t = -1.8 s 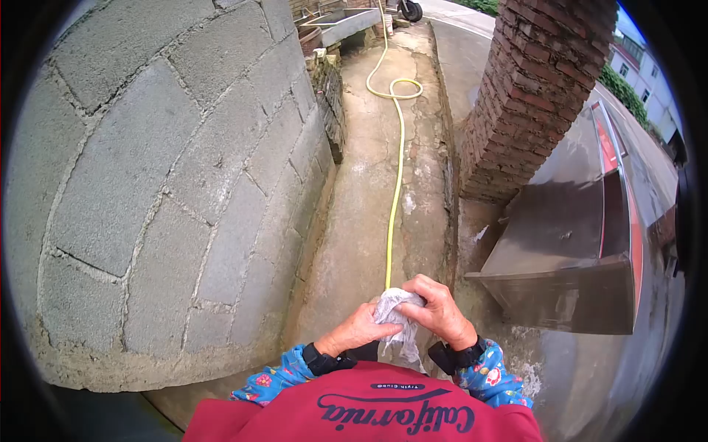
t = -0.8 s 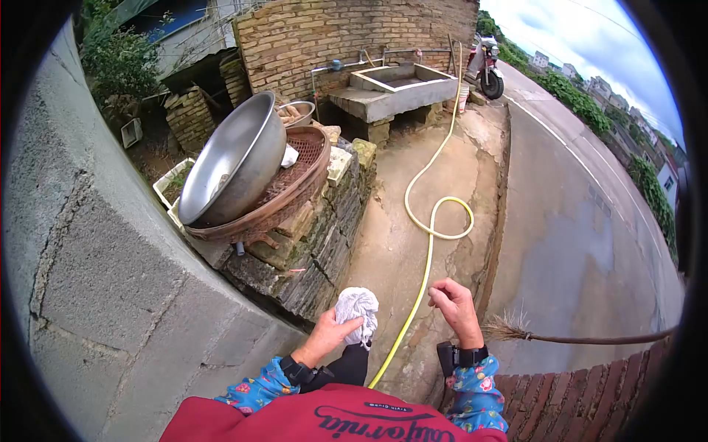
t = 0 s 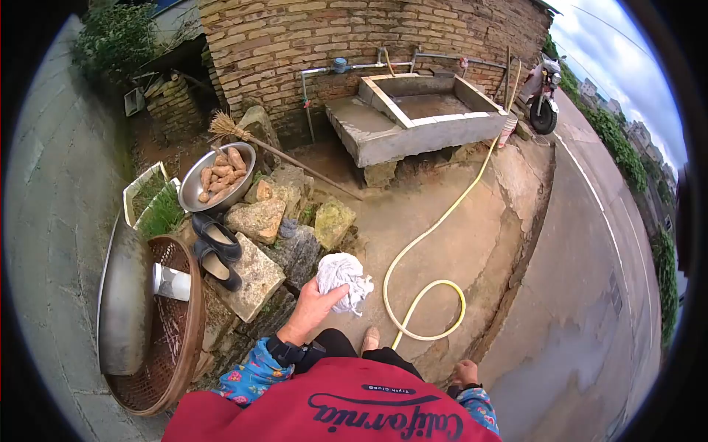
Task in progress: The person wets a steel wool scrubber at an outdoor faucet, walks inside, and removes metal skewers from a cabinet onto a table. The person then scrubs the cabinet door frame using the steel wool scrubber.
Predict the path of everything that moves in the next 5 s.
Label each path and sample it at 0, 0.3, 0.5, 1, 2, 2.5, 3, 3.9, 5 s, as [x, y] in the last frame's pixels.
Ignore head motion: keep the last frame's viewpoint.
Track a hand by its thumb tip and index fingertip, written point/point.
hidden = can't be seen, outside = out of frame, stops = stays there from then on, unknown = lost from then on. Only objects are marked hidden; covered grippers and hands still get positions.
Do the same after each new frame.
white cloth rag: [343, 281] [361, 188] [364, 148] [364, 112] [382, 125] stops
left hand: [344, 287]/[343, 274] [366, 191]/[363, 185] [368, 149]/[365, 146] [369, 113]/[362, 111] [387, 124]/[379, 127] stops
right hand: [455, 366]/[454, 365] [464, 194]/[463, 196] [446, 131]/[445, 133] [406, 66]/[405, 66] [391, 88]/[392, 90] [405, 108]/[403, 105] [403, 98]/[399, 96] [396, 92]/[394, 94] [394, 88]/[392, 90]

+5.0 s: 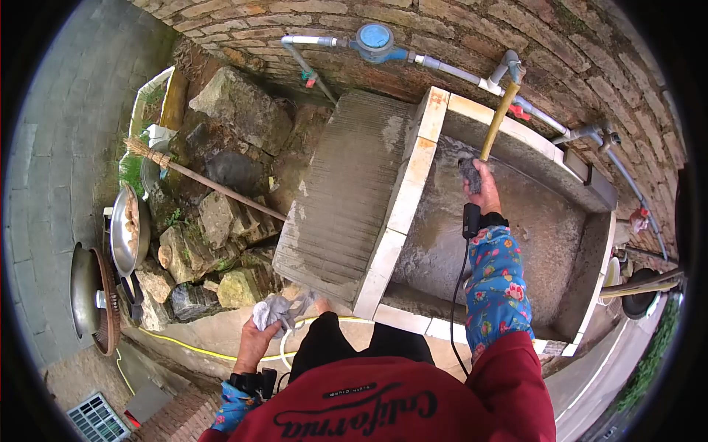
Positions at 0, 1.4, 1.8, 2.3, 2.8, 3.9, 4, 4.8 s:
white cloth rag: [274, 313] [254, 355] [235, 370] [217, 399] [183, 399] [118, 379] [116, 380] [100, 358]
steel wool scrubber: [470, 175] hidden hidden [201, 314] [139, 375] [97, 340] [96, 339] [87, 325]
left hand: [279, 323]/[275, 309] [257, 362]/[253, 353] [238, 376]/[237, 370] [217, 400]/[220, 398] [182, 400]/[185, 400] [118, 378]/[119, 379] [115, 378]/[116, 379] [99, 357]/[100, 357]
right hand: [476, 167]/[473, 164] [421, 74]/[424, 65] [250, 169]/[247, 158] [217, 304]/[206, 298] [150, 369]/[144, 366] [101, 337]/[98, 335] [99, 337]/[97, 334] [104, 319]/[105, 316]

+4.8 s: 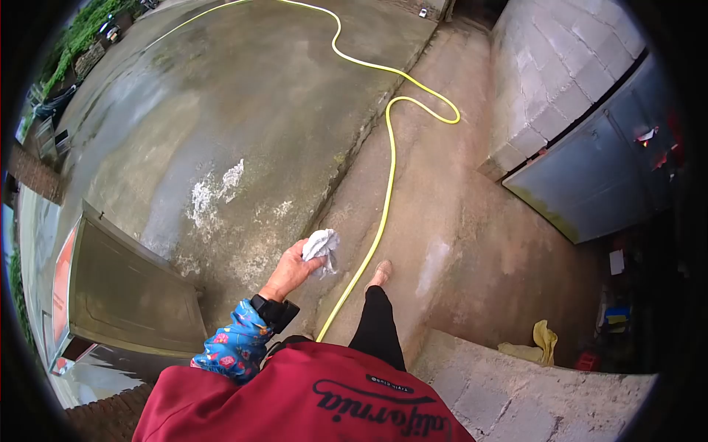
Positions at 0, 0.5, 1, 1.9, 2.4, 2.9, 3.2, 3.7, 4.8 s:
white cloth rag: [322, 248] [376, 99] [401, 36] [432, 6] outside outside outside outside outside
steel wool scrubber: [473, 277] [493, 160] [491, 78] [480, 16] [487, 18] [491, 20] [491, 15] hidden hidden
left hand: [324, 263]/[323, 247] [381, 104]/[377, 98] [402, 38]/[400, 36] [434, 7]/[432, 7] [457, 0]/[455, 1] outside outside outside outside
right hand: [403, 404]/[406, 403] [489, 161]/[494, 154] [495, 155]/[497, 157] [478, 17]/[480, 16] [497, 52]/[498, 56] [491, 20]/[492, 20] [491, 14]/[492, 15] [498, 32]/[499, 34] [490, 9]/[490, 11]

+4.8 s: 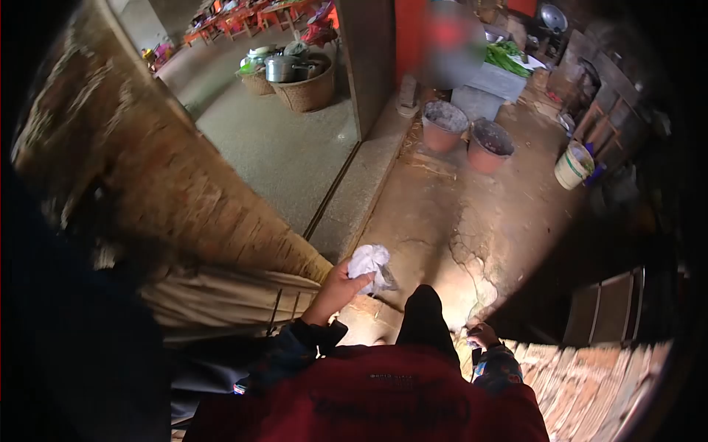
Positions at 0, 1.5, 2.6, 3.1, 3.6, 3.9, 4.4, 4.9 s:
white cloth rag: [371, 265] [198, 82] [128, 106] [120, 115] [118, 119] [130, 125] [149, 131] [143, 131]
steel wool scrubber: hidden [298, 73] [208, 76] [198, 81] [151, 106] [147, 122] [152, 129] [152, 127]
left hand: [372, 276]/[374, 263] [208, 82]/[203, 88] [132, 105]/[131, 108] [123, 115]/[122, 117] [119, 119]/[120, 121] [132, 124]/[133, 126] [151, 132]/[152, 133] [147, 131]/[148, 132]
right hand: [465, 338]/[472, 330] [297, 75]/[293, 72] [206, 76]/[207, 76] [194, 85]/[196, 86] [151, 105]/[151, 107] [148, 121]/[147, 122] [153, 128]/[152, 128] [153, 126]/[152, 125]

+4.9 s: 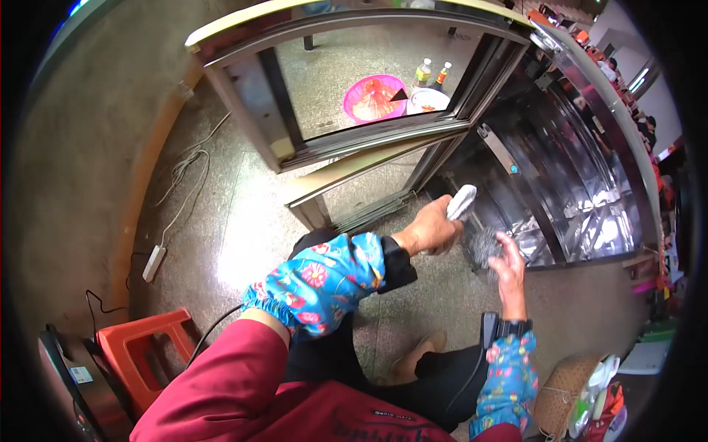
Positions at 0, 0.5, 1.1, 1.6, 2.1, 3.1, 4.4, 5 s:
white cloth rag: [461, 203] [436, 207] [446, 239] [468, 240] stops
steel wool scrubber: [483, 248] [541, 245] [498, 293] [517, 297] [513, 291] [513, 293] [576, 43] [567, 30]
upper glass cabinet door with cream edge: [365, 83] [365, 83] [365, 83] [365, 83] [365, 83] [365, 83] [418, 62] [429, 55]
left hand: [461, 227]/[458, 215] [446, 220]/[442, 217] [462, 243]/[449, 239] [511, 248]/[507, 238] unknown
right hand: [492, 262]/[496, 236] [547, 254]/[550, 231] [499, 307]/[500, 283] [516, 310]/[519, 285] [513, 304]/[514, 280] [512, 304]/[514, 278] [565, 37]/[580, 40] [568, 30]/[575, 26]

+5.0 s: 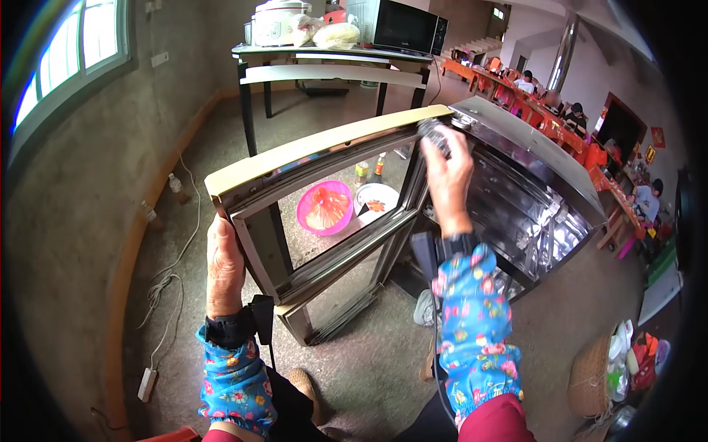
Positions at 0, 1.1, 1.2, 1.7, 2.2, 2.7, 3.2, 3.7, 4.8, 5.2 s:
steel wool scrubber: [434, 136] [436, 135] [415, 143] [430, 142] [406, 146] [334, 185] [395, 155] [376, 158] [267, 211] [285, 197]
upper glass cabinet door with cream edge: [334, 203] [338, 203] [336, 203] [335, 203] [332, 208] [330, 213] [338, 210] [338, 209] [359, 199] [361, 199]
left hand: [216, 220]/[238, 191] [214, 217]/[242, 195] [213, 217]/[242, 195] [212, 219]/[240, 198] [228, 229]/[245, 198] [228, 225]/[245, 205] [230, 223]/[245, 206] [230, 224]/[245, 208] [246, 244]/[245, 207] [241, 245]/[239, 205]
right hand: [434, 136]/[441, 127] [423, 139]/[433, 130] [412, 144]/[425, 133] [418, 144]/[431, 136] [396, 153]/[409, 137] [338, 182]/[352, 163] [377, 157]/[395, 145] [359, 169]/[378, 154] [276, 220]/[247, 194] [286, 208]/[266, 186]

